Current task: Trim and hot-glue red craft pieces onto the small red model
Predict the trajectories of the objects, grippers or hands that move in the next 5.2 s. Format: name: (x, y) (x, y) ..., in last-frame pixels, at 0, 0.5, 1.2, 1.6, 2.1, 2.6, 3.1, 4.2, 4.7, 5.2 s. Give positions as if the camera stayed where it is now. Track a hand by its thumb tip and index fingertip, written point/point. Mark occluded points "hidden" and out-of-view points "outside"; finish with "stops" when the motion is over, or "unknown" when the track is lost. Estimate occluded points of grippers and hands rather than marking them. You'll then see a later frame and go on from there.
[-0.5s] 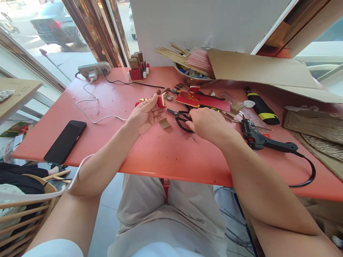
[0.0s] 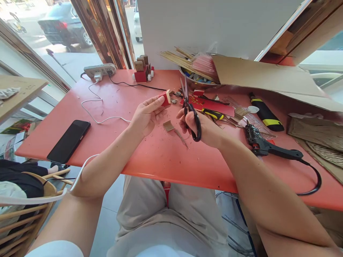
folded red cardboard piece: (166, 99) (162, 98) (162, 98) (162, 99) (164, 100) (162, 99) (164, 102) (166, 106) stops
black-handled scissors: (189, 111) (177, 119) stops
left hand: (164, 96)/(163, 94) (161, 94)/(161, 93) (163, 93)/(160, 95) (164, 94)/(159, 95) (169, 95)/(159, 97) (168, 95)/(157, 98) (171, 98)/(157, 100) (174, 101)/(155, 104) stops
right hand: (182, 113)/(184, 126) (166, 130)/(176, 123) (169, 128)/(173, 123) (171, 127)/(172, 128) (163, 127)/(170, 131) (158, 120)/(171, 132) (160, 118)/(172, 134) (160, 114)/(167, 131) unknown

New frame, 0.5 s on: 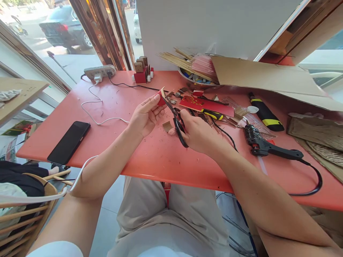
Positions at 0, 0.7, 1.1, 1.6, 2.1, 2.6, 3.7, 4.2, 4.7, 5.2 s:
folded red cardboard piece: (161, 99) (161, 99) (161, 100) (163, 101) (161, 100) (163, 103) (165, 106) stops
left hand: (160, 95)/(161, 94) (162, 94)/(159, 96) (163, 95)/(158, 96) (168, 96)/(158, 98) (167, 96)/(156, 99) (170, 98)/(156, 101) (173, 101)/(154, 105) stops
right hand: (166, 130)/(175, 124) (168, 128)/(172, 124) (170, 128)/(172, 129) (162, 128)/(170, 131) (158, 121)/(170, 133) (159, 119)/(171, 135) (159, 115)/(167, 132) unknown

